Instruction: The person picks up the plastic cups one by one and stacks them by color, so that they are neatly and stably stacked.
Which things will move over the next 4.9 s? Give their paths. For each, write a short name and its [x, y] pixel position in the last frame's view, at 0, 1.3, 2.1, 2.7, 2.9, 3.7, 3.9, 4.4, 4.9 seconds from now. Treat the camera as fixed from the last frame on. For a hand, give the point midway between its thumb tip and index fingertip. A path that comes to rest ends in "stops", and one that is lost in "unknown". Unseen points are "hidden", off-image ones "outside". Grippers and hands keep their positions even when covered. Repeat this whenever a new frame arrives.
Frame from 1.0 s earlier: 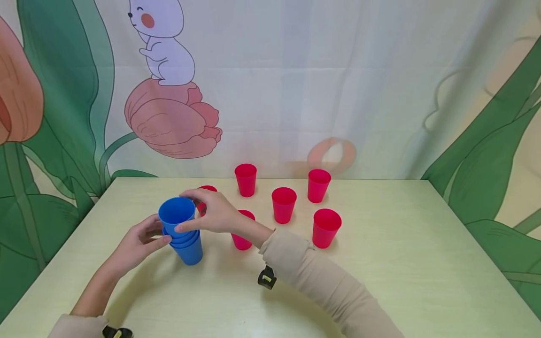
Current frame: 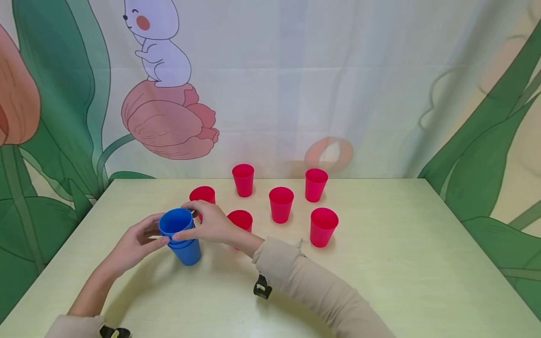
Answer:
left hand: [179, 222] [179, 222] [174, 215] [193, 206] [207, 207] [240, 215] [242, 216] [243, 220] [245, 220]
right hand: [186, 217] [228, 212] [272, 216] [304, 214] [312, 213] [324, 216] stops

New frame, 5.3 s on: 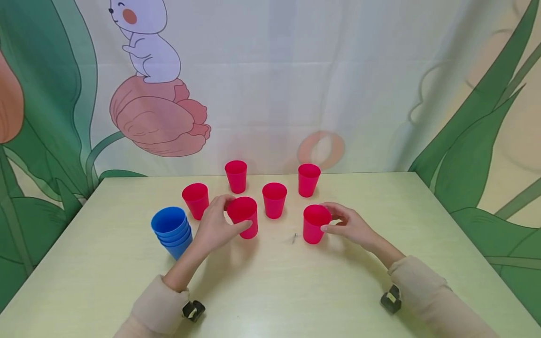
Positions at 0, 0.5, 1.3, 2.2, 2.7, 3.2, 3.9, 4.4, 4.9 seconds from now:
red plastic cup: [243, 217] [263, 207] [297, 193] [311, 203] [315, 210] [317, 217] stops
left hand: [245, 208] [263, 199] [294, 186] [308, 195] [313, 201] [313, 206] [293, 199] [282, 189] [278, 187]

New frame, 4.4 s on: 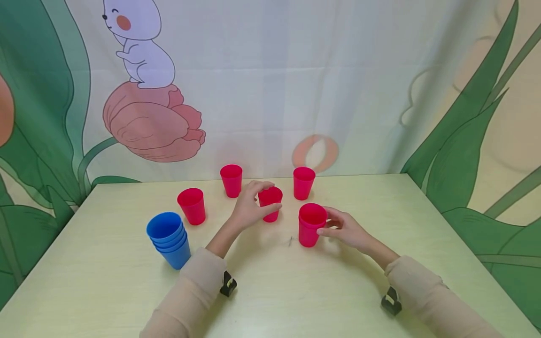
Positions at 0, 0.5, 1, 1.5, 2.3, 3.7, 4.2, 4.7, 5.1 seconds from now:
red plastic cup: [270, 204] [270, 204] [270, 203] [270, 204] [273, 202] [299, 192] [309, 195] [310, 200] [311, 206]
left hand: [277, 192] [273, 190] [271, 192] [271, 193] [275, 189] [299, 183] [308, 185] [309, 191] [310, 198]

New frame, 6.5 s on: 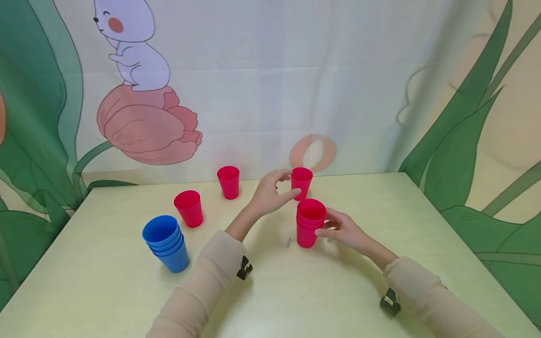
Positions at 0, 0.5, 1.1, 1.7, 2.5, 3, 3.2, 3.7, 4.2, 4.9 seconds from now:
red plastic cup: [301, 183] [301, 183] [301, 183] [302, 180] [302, 180] [304, 178] [305, 179] [306, 174] [307, 170] [310, 175]
left hand: [294, 180] [290, 170] [297, 172] [301, 177] [301, 175] [303, 171] [305, 171] [305, 165] [305, 160] [307, 164]

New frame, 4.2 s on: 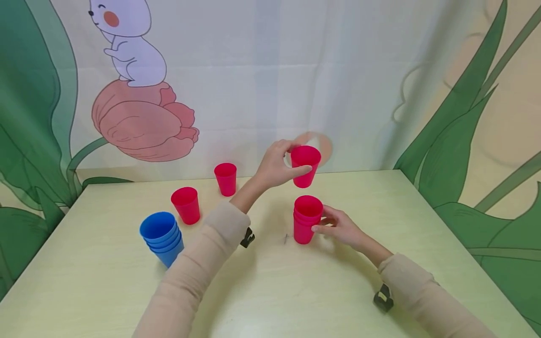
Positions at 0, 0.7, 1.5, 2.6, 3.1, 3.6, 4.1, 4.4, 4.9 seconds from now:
red plastic cup: [305, 166] [308, 171] [312, 190] [309, 206] stops
left hand: [302, 157] [304, 161] [309, 182] [307, 200] [294, 194] [277, 190] [254, 180] [241, 173] [230, 170]
right hand: [307, 214] [307, 214] [307, 214] [306, 214] [307, 214] [313, 198] stops

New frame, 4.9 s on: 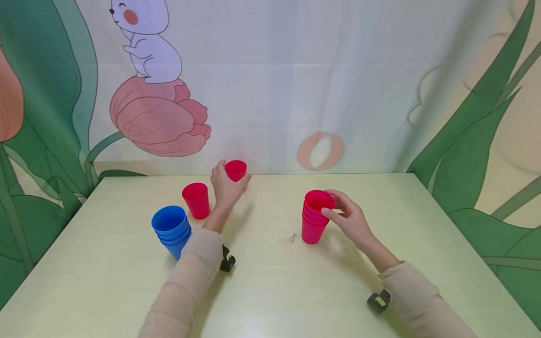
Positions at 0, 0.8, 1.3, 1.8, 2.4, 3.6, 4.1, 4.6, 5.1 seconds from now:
red plastic cup: [237, 174] [237, 175] [237, 176] [242, 178] [247, 176] [272, 172] [288, 170] [306, 174] [317, 182]
left hand: [240, 167] [239, 169] [240, 169] [244, 169] [249, 168] [272, 164] [287, 163] [304, 167] [314, 174]

